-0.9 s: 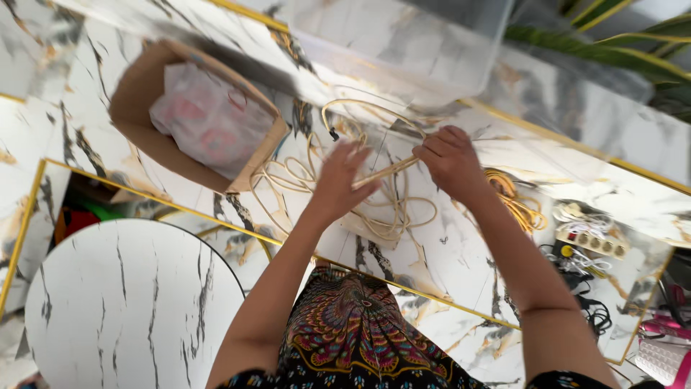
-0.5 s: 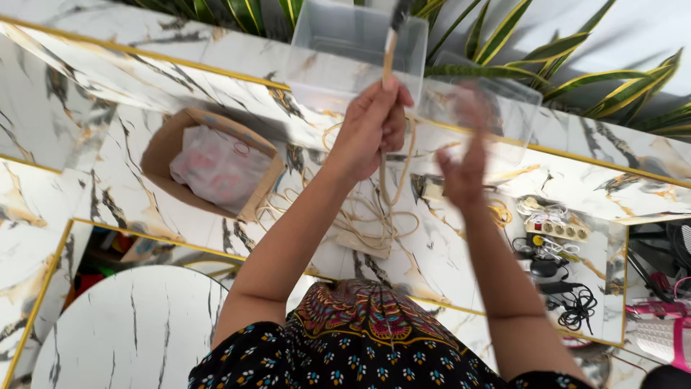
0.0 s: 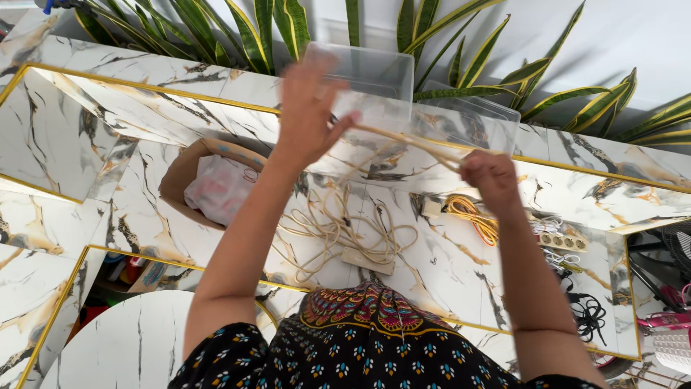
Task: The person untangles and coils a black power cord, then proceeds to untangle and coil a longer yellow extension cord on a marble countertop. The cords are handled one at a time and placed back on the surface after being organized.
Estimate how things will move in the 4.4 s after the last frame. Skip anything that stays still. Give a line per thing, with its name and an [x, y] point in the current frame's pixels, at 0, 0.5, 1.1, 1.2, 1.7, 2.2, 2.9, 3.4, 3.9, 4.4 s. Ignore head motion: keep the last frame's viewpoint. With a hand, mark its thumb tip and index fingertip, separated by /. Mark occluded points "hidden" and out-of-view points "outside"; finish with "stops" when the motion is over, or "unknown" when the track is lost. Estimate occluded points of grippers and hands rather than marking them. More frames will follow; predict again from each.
pale yellow extension cord: [402, 140] [431, 136] [403, 105] [398, 106] [397, 132] [410, 145] [354, 135] [333, 211] [376, 214] [368, 203]
left hand: [359, 114]/[344, 88] [411, 150]/[406, 174] [378, 107]/[391, 130] [374, 98]/[377, 132] [388, 114]/[400, 147] [414, 143]/[416, 157] [336, 58]/[352, 90] [279, 60]/[290, 89] [378, 211]/[386, 224] [365, 197]/[360, 217]
right hand: [476, 161]/[464, 176] [538, 81]/[524, 107] [500, 53]/[496, 66] [497, 44]/[495, 59] [484, 56]/[477, 74] [482, 39]/[427, 59] [418, 72]/[371, 80] [380, 217]/[393, 216] [397, 222]/[415, 207] [417, 194]/[420, 186]

